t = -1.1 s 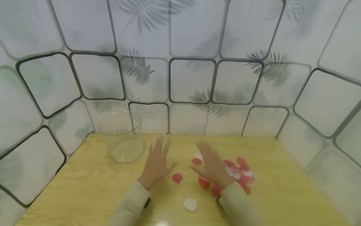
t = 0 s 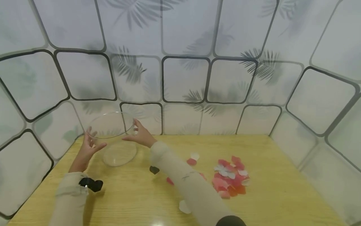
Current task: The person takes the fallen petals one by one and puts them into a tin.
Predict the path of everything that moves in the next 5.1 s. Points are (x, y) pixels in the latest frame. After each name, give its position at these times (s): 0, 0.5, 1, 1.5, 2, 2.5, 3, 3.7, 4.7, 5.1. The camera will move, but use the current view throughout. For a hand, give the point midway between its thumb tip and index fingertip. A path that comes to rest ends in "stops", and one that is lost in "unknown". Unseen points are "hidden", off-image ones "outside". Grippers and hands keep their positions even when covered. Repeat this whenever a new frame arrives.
clear round container: (115, 138) (126, 149) (135, 162) (141, 165) stops
coral pink petal: hidden hidden (199, 175) (199, 175) (199, 175) (197, 175) (198, 169) (145, 143) (127, 169) (127, 169)
left hand: (98, 133) (108, 144) (117, 155) (117, 153) (156, 168) (157, 172) (155, 173) stops
right hand: (130, 127) (142, 139) (151, 153) (171, 155) (199, 172) (198, 180) (199, 171) (151, 142) (195, 175) (202, 181)

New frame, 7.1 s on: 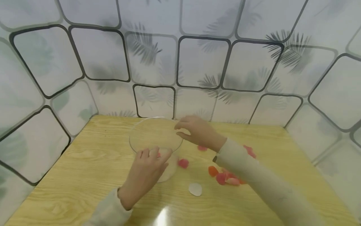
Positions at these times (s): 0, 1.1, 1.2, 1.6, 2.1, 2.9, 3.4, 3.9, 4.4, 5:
bright pink petal: (183, 163) (183, 164) (185, 163) (188, 139) (172, 135) (161, 153) stops
rose pink petal: (202, 148) (202, 148) (202, 148) (202, 148) (202, 148) (202, 148) (200, 148) (201, 140) (182, 126) (171, 159)
right hand: (177, 132) (184, 165) (186, 164) (191, 140) (177, 133) (201, 147) (228, 168) (201, 141) (183, 130) (178, 135)

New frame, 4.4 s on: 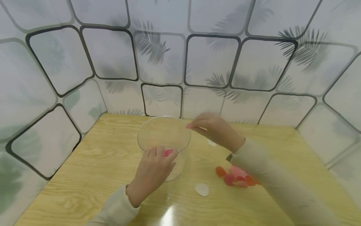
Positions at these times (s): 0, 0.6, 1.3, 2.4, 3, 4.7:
rose pink petal: (190, 126) (179, 159) stops
round white petal: (202, 190) (202, 190) (201, 189) (191, 151) (169, 152) (169, 152)
right hand: (191, 130) (185, 134) (204, 190) (197, 154) (175, 139) (213, 139)

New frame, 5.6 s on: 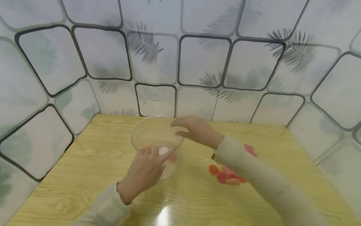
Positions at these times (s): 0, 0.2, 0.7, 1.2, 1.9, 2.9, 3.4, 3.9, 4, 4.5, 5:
red and pink petal: (233, 181) (233, 181) (233, 181) (233, 180) (237, 167) (161, 136) (170, 158) stops
right hand: (175, 130) (189, 131) (226, 168) (229, 181) (239, 159) (164, 131) (187, 137) (222, 178) (222, 182) (221, 183) (219, 175)

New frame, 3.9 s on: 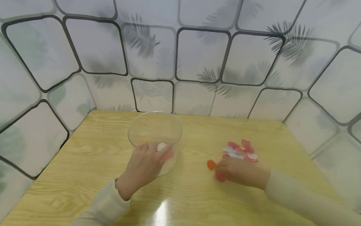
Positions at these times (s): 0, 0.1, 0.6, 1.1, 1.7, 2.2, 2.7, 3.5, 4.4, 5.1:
dark pink petal: (221, 176) (220, 177) (219, 176) (215, 171) (187, 120) (145, 127) hidden hidden hidden hidden
light pink petal: (227, 166) (227, 166) (227, 166) (227, 166) (227, 166) hidden hidden (227, 164) hidden (196, 123)
right hand: (220, 174) (220, 178) (219, 179) (217, 171) (187, 123) (146, 128) (160, 129) (225, 167) unknown

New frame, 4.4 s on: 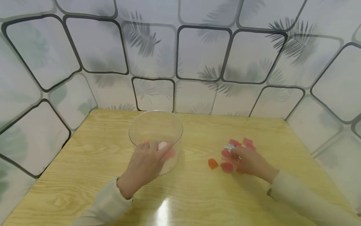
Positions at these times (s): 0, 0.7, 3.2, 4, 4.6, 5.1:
light pink petal: hidden (196, 121) (170, 158) stops
pale pink petal: hidden (234, 166) hidden (177, 121) (152, 120) (157, 145)

